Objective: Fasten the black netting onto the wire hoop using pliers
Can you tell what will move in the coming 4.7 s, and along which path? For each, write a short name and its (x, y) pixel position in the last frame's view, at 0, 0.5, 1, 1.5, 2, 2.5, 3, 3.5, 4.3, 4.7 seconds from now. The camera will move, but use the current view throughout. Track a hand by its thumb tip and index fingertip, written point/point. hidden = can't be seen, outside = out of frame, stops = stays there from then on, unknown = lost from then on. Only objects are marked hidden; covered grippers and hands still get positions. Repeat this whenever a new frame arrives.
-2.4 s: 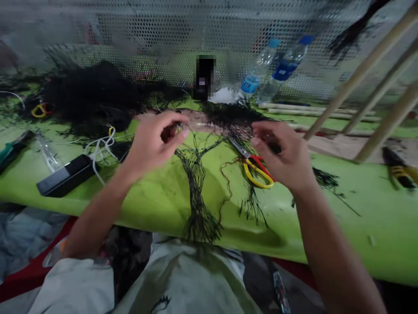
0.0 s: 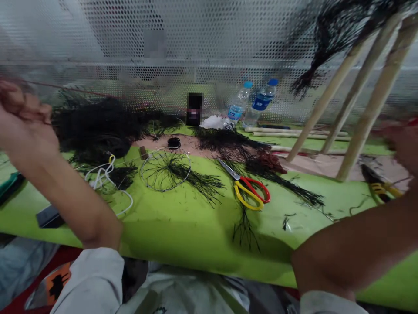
wire hoop with black netting: (175, 171) (175, 171) (175, 171) (186, 175) (176, 160) (205, 151) (199, 142) (202, 166) (203, 167) (209, 165)
thin brown string: (215, 193) (221, 194) (222, 156) (217, 183) hidden hidden hidden hidden hidden hidden

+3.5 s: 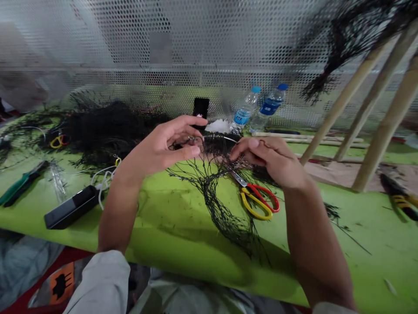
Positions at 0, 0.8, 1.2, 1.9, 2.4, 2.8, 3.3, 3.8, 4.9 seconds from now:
wire hoop with black netting: (209, 174) (210, 175) (218, 173) (221, 173) (223, 180) (214, 180) (218, 187) (184, 168) hidden
left hand: (199, 148)/(207, 125) (192, 150)/(209, 124) (217, 150)/(214, 142) (207, 156)/(223, 143) (208, 157)/(219, 161) (204, 148)/(213, 149) (203, 157)/(209, 157) (161, 132)/(163, 128) unknown

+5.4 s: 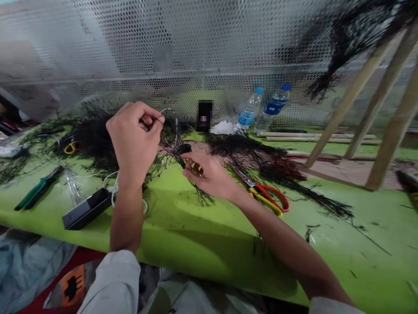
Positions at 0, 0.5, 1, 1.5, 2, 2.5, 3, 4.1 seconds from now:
wire hoop with black netting: (173, 153) (175, 148) (173, 155) (180, 158) (179, 166) (180, 170) (209, 198) (209, 187)
thin brown string: (230, 175) (230, 175) (230, 175) (230, 175) (230, 175) (227, 173) (228, 167) (237, 172)
left hand: (158, 117)/(161, 120) (140, 112)/(141, 114) (143, 111)/(145, 116) (155, 123)/(156, 123) (174, 140)/(171, 141) (171, 139)/(169, 140) (216, 169)/(216, 173) (207, 156)/(208, 157)
right hand: (182, 169)/(178, 160) (198, 162)/(193, 145) (184, 190)/(177, 176) (206, 181)/(210, 139) (243, 157)/(237, 157) (226, 172)/(225, 168) (226, 152)/(226, 154) (235, 141)/(236, 139)

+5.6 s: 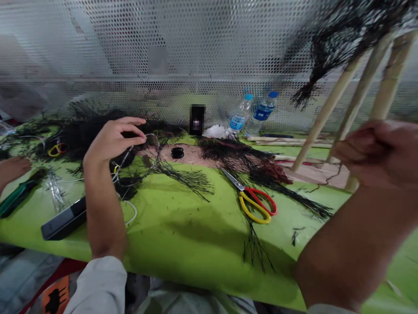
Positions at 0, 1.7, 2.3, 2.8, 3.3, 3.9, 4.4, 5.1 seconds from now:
wire hoop with black netting: (157, 167) (183, 183) (179, 181) (187, 182) (195, 183) (198, 186) (194, 190) (194, 192)
thin brown string: (317, 185) (252, 149) (275, 197) (200, 157) (198, 158) (198, 162) (216, 183) (214, 184)
left hand: (149, 139)/(144, 138) (181, 156)/(181, 155) (171, 155)/(170, 156) (182, 153)/(183, 156) (191, 158)/(194, 165) (198, 158)/(198, 164) (199, 164)/(202, 169) (198, 161)/(199, 167)

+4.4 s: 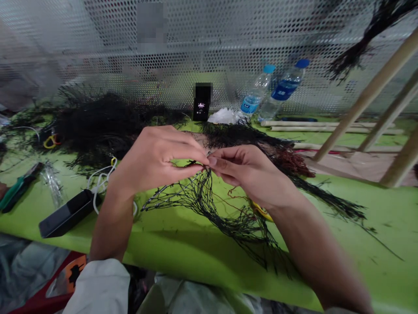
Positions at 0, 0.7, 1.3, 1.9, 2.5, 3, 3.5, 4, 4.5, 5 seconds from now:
wire hoop with black netting: (198, 195) (198, 196) (203, 197) (205, 195) (205, 222) (208, 218) (209, 212) (205, 206) (209, 205) (219, 193)
thin brown string: (230, 192) (227, 192) (233, 193) (208, 166) (217, 179) (158, 162) (156, 164) (157, 164) (155, 160) hidden
left hand: (204, 160)/(209, 168) (203, 157)/(204, 164) (207, 156)/(204, 163) (211, 157)/(209, 163) (208, 176)/(210, 186) (224, 190)/(219, 195) (220, 185)/(235, 185) (218, 185)/(223, 188) (222, 183)/(224, 185) (220, 168)/(222, 173)
right hand: (200, 160)/(209, 173) (201, 168)/(204, 174) (208, 161)/(209, 168) (211, 167)/(209, 175) (220, 183)/(220, 185) (224, 185)/(223, 191) (223, 191)/(222, 198) (226, 189)/(226, 194) (225, 184)/(225, 189) (221, 169)/(227, 164)

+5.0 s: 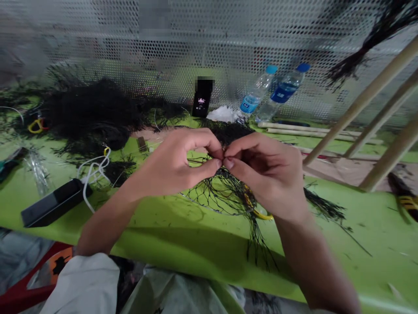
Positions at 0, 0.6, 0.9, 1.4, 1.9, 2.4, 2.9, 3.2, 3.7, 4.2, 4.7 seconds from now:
wire hoop with black netting: (217, 187) (214, 183) (214, 183) (213, 187) (216, 197) (216, 199) (215, 189) (217, 189) (205, 197) (195, 229) (193, 229)
left hand: (220, 162)/(222, 167) (213, 152)/(217, 156) (211, 149)/(211, 156) (210, 149)/(211, 153) (212, 160)/(204, 168) (200, 163)/(201, 168) (197, 156)/(196, 162) (211, 172)/(206, 165) (197, 179)/(190, 187) (183, 219)/(171, 214) (195, 210)/(192, 209)
right hand: (221, 162)/(228, 158) (222, 152)/(212, 157) (221, 154)/(215, 161) (209, 159)/(213, 165) (208, 162)/(212, 172) (213, 162)/(215, 171) (217, 161)/(219, 173) (217, 160)/(220, 172) (213, 167)/(211, 167) (206, 196)/(224, 205) (208, 195)/(210, 202)

